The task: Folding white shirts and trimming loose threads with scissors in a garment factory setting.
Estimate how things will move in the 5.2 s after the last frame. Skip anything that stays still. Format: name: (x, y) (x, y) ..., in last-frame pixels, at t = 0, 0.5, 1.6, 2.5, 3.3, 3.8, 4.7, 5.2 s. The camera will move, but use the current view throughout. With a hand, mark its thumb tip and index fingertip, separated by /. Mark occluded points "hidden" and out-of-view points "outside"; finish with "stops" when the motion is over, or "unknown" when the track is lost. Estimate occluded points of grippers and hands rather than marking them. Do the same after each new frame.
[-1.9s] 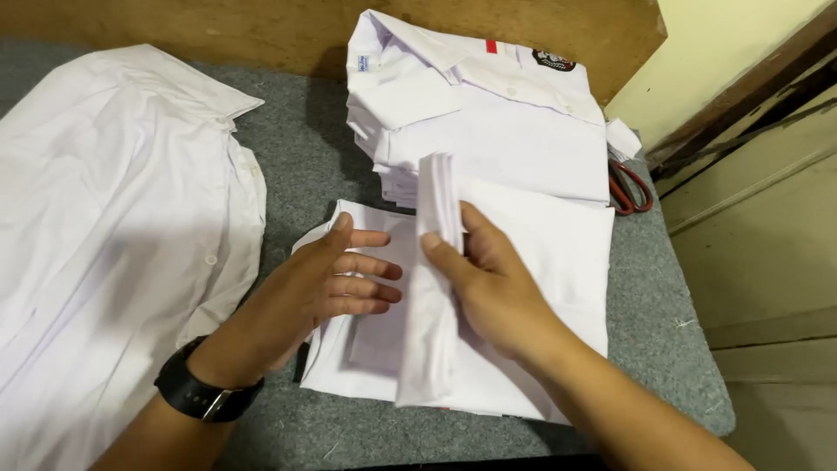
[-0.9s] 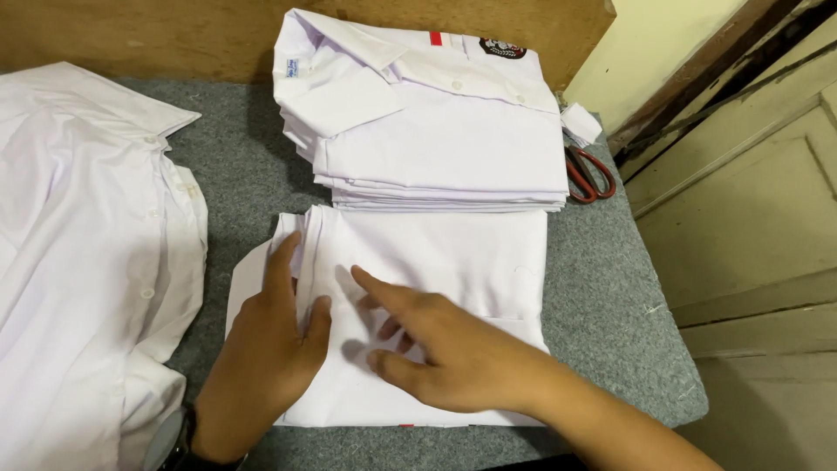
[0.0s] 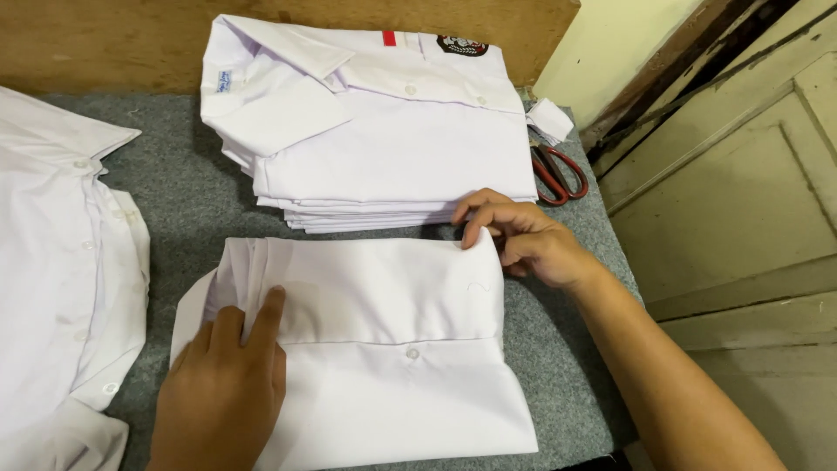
folded white collared shirt: (366, 347) (368, 349) (372, 347) (359, 343) (340, 345) (339, 345) (349, 343) (360, 357)
left hand: (267, 343)/(273, 292) (253, 338)/(269, 293) (258, 339)/(273, 294) (426, 361)/(422, 285) (430, 359)/(427, 272) (427, 361)/(430, 273) (444, 387)/(439, 282) (414, 409)/(397, 301)
right hand: (512, 264)/(471, 248) (489, 244)/(466, 239) (475, 224)/(507, 244) (510, 462)/(551, 399) outside/(465, 445) outside/(400, 421) outside/(462, 412) (486, 465)/(506, 395)

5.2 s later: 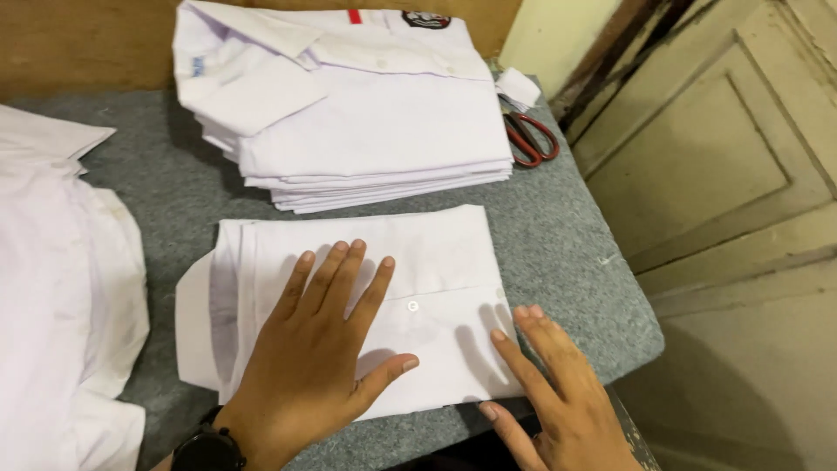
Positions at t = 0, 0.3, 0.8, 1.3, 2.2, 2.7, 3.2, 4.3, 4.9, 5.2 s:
left hand: (415, 361)/(389, 262) (363, 351)/(296, 251) (401, 363)/(360, 249) (365, 310)/(282, 230) (260, 399)/(239, 422) (262, 349)/(239, 374) (349, 334)/(321, 292) (474, 309)/(455, 220) (466, 315)/(445, 220) (464, 311)/(445, 224)
right hand: (486, 405)/(499, 336) (441, 382)/(441, 299) (467, 300)/(499, 215) (427, 345)/(480, 229) (422, 387)/(448, 271) (422, 386)/(449, 272) (420, 385)/(449, 273) (469, 271)/(468, 251) (483, 243)/(481, 253) (632, 223)/(632, 249)

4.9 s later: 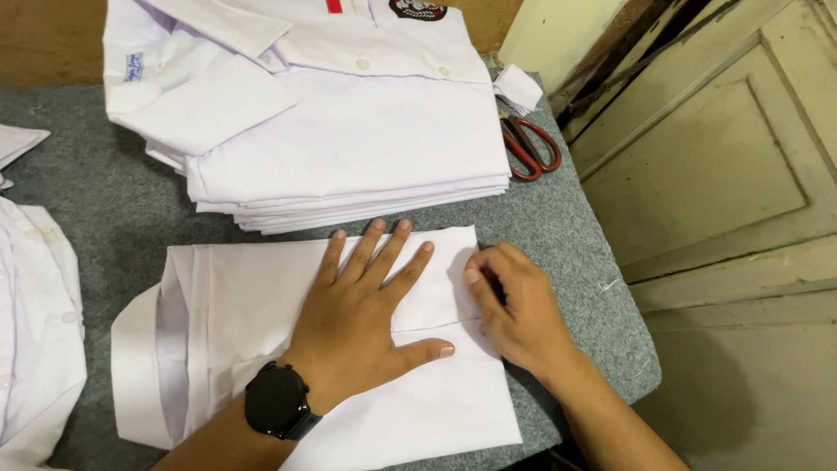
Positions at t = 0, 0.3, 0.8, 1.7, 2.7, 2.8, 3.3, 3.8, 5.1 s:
folded white collared shirt: (320, 351) (322, 346) (317, 342) (325, 330) (321, 337) (325, 344) (340, 349) (337, 357) (325, 359)
left hand: (451, 352)/(429, 246) (449, 347)/(430, 249) (482, 425)/(491, 299) (479, 424)/(490, 299) (483, 422)/(490, 295) (478, 411)/(468, 285) (304, 447)/(249, 253) (357, 463)/(315, 269) outside/(282, 398)
right hand: (472, 271)/(469, 280) (634, 247)/(632, 275) (501, 342)/(501, 317) (504, 320)/(504, 330) (522, 308)/(522, 311) (511, 323)/(511, 287) (400, 427)/(398, 260) (400, 433)/(391, 254) (475, 386)/(479, 381)

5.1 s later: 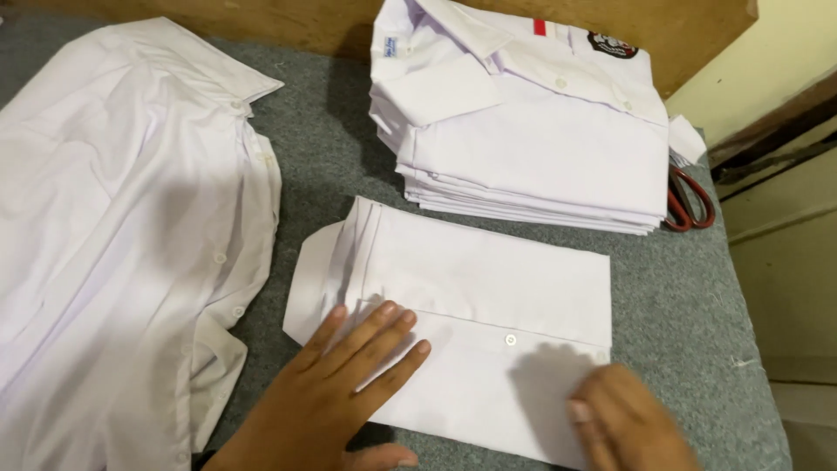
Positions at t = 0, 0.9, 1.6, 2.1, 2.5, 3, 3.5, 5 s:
folded white collared shirt: (464, 327) (458, 333) (461, 332) (464, 332) (462, 334) (467, 337) (458, 342) (610, 466)
left hand: (421, 463)/(425, 347) (403, 304)/(396, 210) (399, 298)/(396, 213) (356, 233)/(391, 240) (352, 224)/(390, 240) (345, 170)/(388, 235) (269, 236)/(364, 268) (426, 386)/(449, 373)
right hand: (579, 407)/(576, 406) (428, 251)/(420, 239) (534, 246)/(545, 270) (296, 413)/(288, 369) (317, 407)/(300, 386) (391, 363)/(379, 356) (374, 417)/(379, 395) outside

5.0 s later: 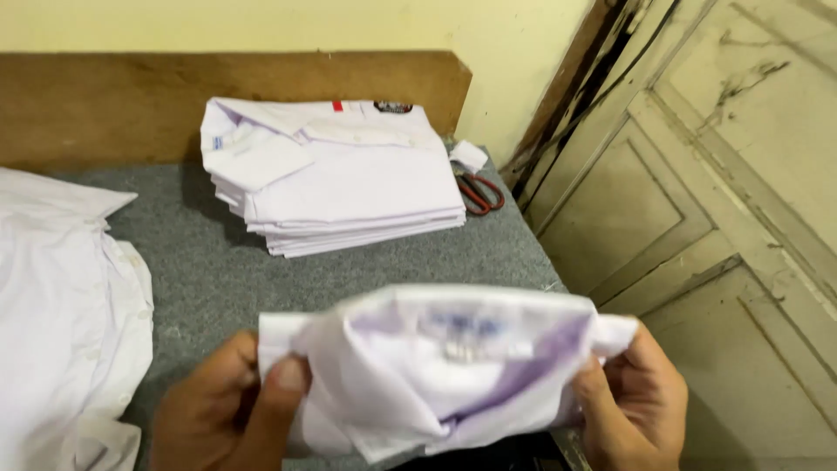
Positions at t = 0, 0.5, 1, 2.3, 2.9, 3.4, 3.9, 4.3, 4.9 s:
folded white collared shirt: (442, 373) (397, 339) (390, 351) (391, 344) (392, 349) stops
left hand: (291, 366)/(315, 357) (330, 265)/(308, 252) (314, 327)/(282, 289) (300, 264)/(298, 259) (285, 261)/(296, 274) (289, 256)/(300, 282) (287, 262)/(306, 293) (299, 264)/(290, 284) (321, 292)/(293, 272)
right hand: (579, 354)/(576, 338) (460, 256)/(474, 230) (443, 288)/(441, 255) (449, 239)/(447, 237) (451, 231)/(440, 244) (442, 239)/(439, 260) (462, 235)/(456, 260) (450, 248)/(459, 260) (454, 267)/(467, 252)

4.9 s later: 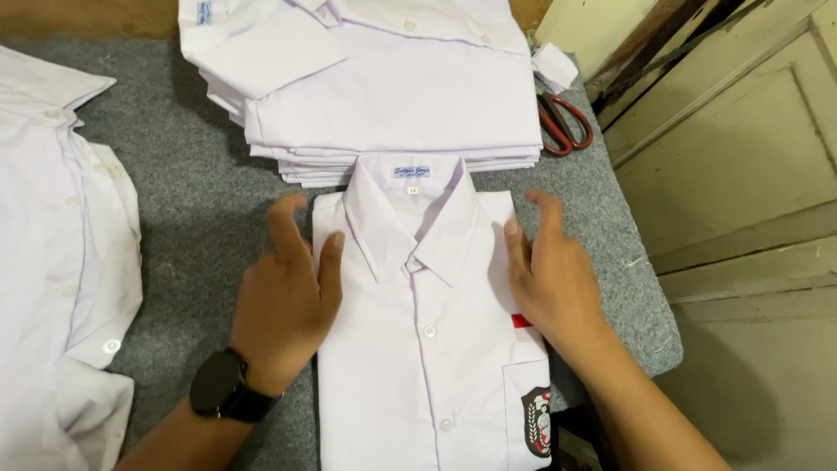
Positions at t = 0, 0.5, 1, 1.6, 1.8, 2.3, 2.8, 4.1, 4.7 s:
folded white collared shirt: (426, 321) (421, 324) (419, 328) (416, 323) (422, 316) (428, 305) (422, 296) stops
left hand: (338, 238)/(305, 205) (349, 326)/(296, 264) (340, 361)/(303, 312) (463, 422)/(426, 326) (472, 428)/(427, 316) (415, 366)/(421, 332) (348, 237)/(343, 251) (368, 246)/(371, 251) (317, 210)/(312, 191)
right hand: (513, 224)/(531, 202) (538, 310)/(538, 257) (516, 340)/(535, 289) (437, 381)/(466, 295) (455, 325)/(457, 269) (378, 269)/(361, 206) (374, 263)/(361, 200) (388, 234)/(388, 232) (588, 146)/(574, 184)

